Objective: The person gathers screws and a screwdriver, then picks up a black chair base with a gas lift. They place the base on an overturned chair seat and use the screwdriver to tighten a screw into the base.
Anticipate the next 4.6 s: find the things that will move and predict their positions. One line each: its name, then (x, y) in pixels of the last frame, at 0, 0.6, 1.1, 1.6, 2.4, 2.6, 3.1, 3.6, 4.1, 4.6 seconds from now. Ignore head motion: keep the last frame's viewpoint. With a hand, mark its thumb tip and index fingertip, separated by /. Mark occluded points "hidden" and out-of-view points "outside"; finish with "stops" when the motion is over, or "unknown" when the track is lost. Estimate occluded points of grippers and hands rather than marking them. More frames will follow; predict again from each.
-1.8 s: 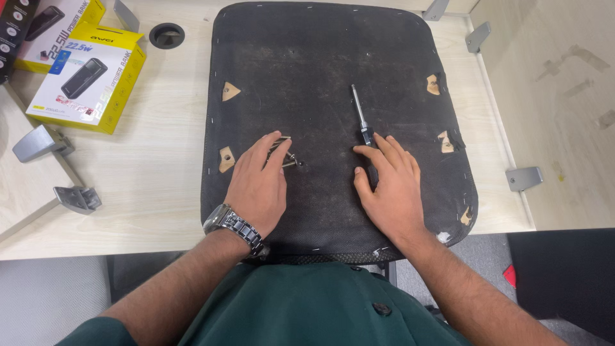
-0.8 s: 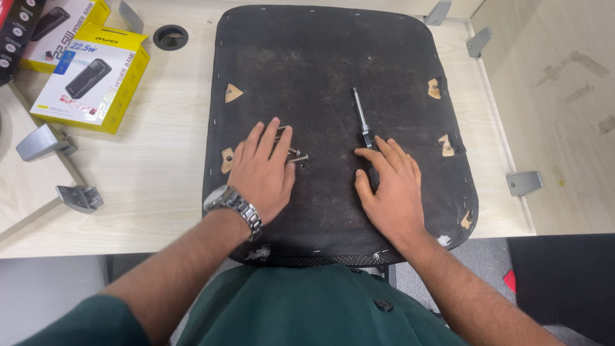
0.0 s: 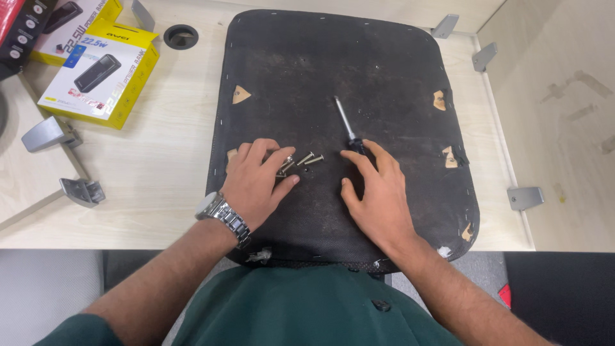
bunch of silver screws: (298, 163) (264, 174) (267, 173) (272, 168) (284, 159) (281, 155) (273, 152) (278, 152) (286, 143) (289, 160)
black-handled screwdriver: (355, 143) (308, 135) (317, 145) stops
left hand: (295, 179)/(291, 151) (260, 203)/(241, 169) (252, 184)/(250, 175) (252, 181)/(249, 174) (264, 179)/(261, 165) (265, 175)/(260, 155) (259, 166)/(255, 146) (260, 155)/(264, 146) (251, 165)/(252, 134) (284, 186)/(293, 158)
right hand: (345, 182)/(346, 153) (299, 169)/(297, 157) (276, 169)/(274, 164) (276, 178)/(276, 167) (281, 179)/(283, 149) (276, 175)/(271, 142) (265, 163)/(260, 149) (267, 154)/(266, 148) (300, 156)/(294, 125) (334, 199)/(329, 171)

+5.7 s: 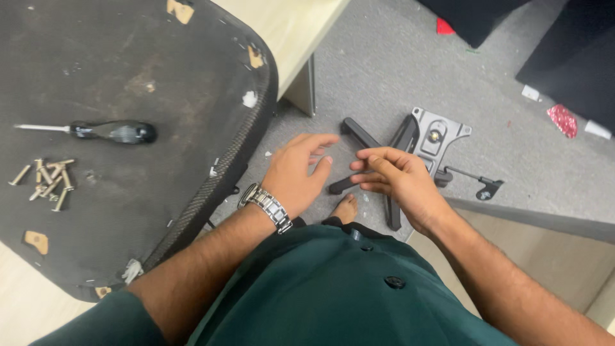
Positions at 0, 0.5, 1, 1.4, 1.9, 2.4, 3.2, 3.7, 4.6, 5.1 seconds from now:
black chair base with gas lift: (421, 154) (421, 154) (421, 154) (421, 154) (392, 65) (398, 93) (413, 125) (425, 126) (472, 59) (497, 25)
left hand: (327, 159)/(334, 139) (336, 152)/(335, 142) (332, 147)/(328, 137) (341, 112)/(332, 102) (356, 79)/(343, 69) (340, 147)/(330, 132) (375, 141)/(364, 126) (385, 142)/(378, 133) (431, 100)/(398, 106) (448, 80)/(407, 97)
right hand: (375, 156)/(359, 155) (411, 168)/(401, 166) (404, 153)/(399, 150) (410, 117)/(412, 110) (393, 92)/(414, 78) (390, 146)/(401, 133) (393, 160)/(401, 142) (412, 159)/(412, 151) (443, 111)/(433, 134) (469, 84)/(435, 98)

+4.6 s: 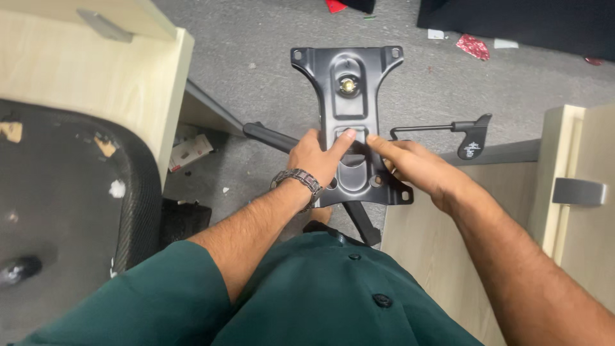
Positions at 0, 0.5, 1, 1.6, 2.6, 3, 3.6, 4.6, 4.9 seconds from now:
black chair base with gas lift: (350, 123) (339, 129) (245, 197) (47, 184) outside outside outside (96, 154) (112, 150)
left hand: (353, 135)/(326, 141) (344, 137)/(317, 149) (237, 215)/(263, 187) (115, 261)/(128, 227) (181, 199)/(150, 140) (114, 159)/(77, 93) (147, 177)/(110, 113) (80, 196)/(37, 128) (61, 195)/(23, 126)
right hand: (373, 142)/(377, 162) (376, 128)/(350, 142) (316, 162)/(297, 163) (133, 135)/(132, 129) outside/(2, 242) outside/(9, 191) (195, 161)/(176, 197) (220, 96)/(198, 109) (226, 85)/(199, 100)

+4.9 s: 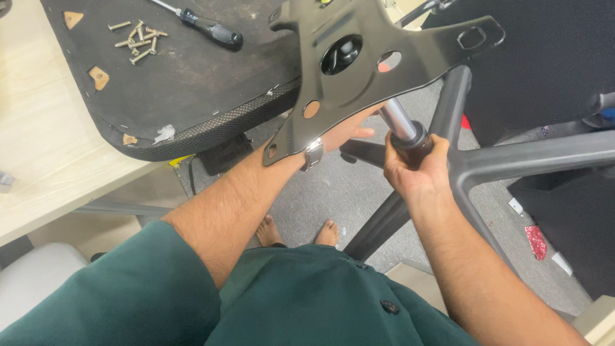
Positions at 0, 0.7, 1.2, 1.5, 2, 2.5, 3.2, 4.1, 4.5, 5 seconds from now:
bunch of silver screws: (140, 40) (140, 40) (140, 40) (140, 40) (140, 40) (140, 40) (140, 40) (93, 51) (86, 63) (94, 44)
black-handled screwdriver: (190, 16) (190, 16) (190, 16) (190, 16) (190, 16) (190, 16) (175, 22) (112, 21) (100, 14) outside
black chair base with gas lift: (389, 106) (388, 112) (360, 83) (356, 40) outside outside outside outside outside outside
left hand: (384, 98)/(384, 69) (286, 126)/(304, 122) (249, 122)/(273, 130) (245, 94)/(264, 102) (242, 50)/(264, 70) (225, 79)/(236, 81) (230, 58)/(223, 12) (144, 76)/(139, 42) (138, 80)/(128, 44) (145, 71)/(138, 38)
right hand: (434, 131)/(411, 127) (482, 112)/(459, 110) (509, 50)/(475, 57) outside outside outside outside outside outside outside

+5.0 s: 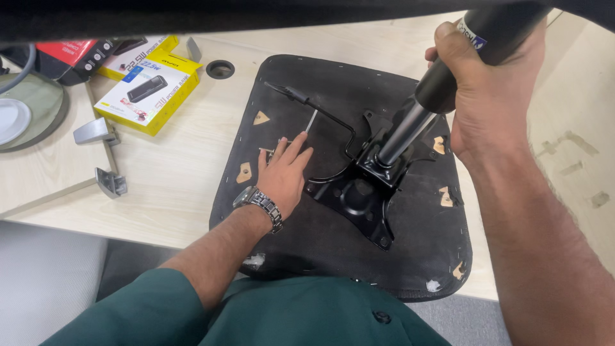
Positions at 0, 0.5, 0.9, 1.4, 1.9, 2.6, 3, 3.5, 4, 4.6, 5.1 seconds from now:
black chair base with gas lift: (406, 133) (406, 124) (400, 130) (405, 133) (401, 126) (390, 116) (385, 115) (379, 114) (374, 113) (370, 113) (367, 112)
left hand: (298, 175)/(309, 150) (298, 172)/(312, 150) (298, 181)/(303, 151) (328, 193)/(330, 162) (328, 203)/(320, 172) (322, 197)/(315, 173) (321, 197)/(313, 174) (318, 196)/(313, 176) (316, 194)/(311, 176) (315, 194)/(310, 176) (311, 192)/(310, 172)
right hand: (442, 36)/(484, 12) (382, 128)/(385, 120) (383, 167)/(398, 140) (369, 200)/(413, 171) (347, 212)/(411, 168) (369, 222)/(406, 165) (381, 216)/(400, 196) (385, 208)/(399, 192) (392, 207)/(404, 191) (393, 200)/(405, 186) (392, 205)/(398, 191)

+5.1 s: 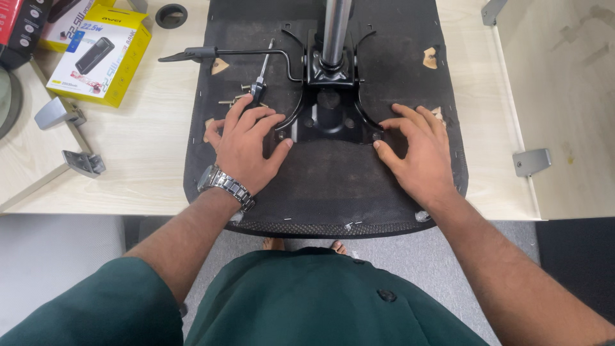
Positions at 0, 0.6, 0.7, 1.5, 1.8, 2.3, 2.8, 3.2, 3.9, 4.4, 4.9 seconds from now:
black chair base with gas lift: (335, 34) (337, 34) (336, 35) (335, 37) (338, 36) (339, 31) (344, 30) (339, 33) (343, 23) (341, 27) (349, 21)
left hand: (285, 145)/(280, 122) (286, 147)/(279, 125) (286, 146)/(280, 124) (285, 145)/(280, 123) (286, 147)/(278, 124) (287, 147)/(281, 125) (288, 149)/(279, 125) (289, 149)/(279, 125) (316, 144)/(301, 110) (319, 143)/(313, 117) (282, 96)/(257, 65)
right hand: (378, 146)/(384, 128) (376, 147)/(383, 128) (376, 146)/(383, 127) (374, 143)/(380, 124) (377, 146)/(383, 125) (379, 145)/(385, 124) (381, 146)/(386, 124) (381, 144)/(384, 123) (377, 137)/(381, 120) (366, 108)/(379, 73) (343, 104)/(372, 57)

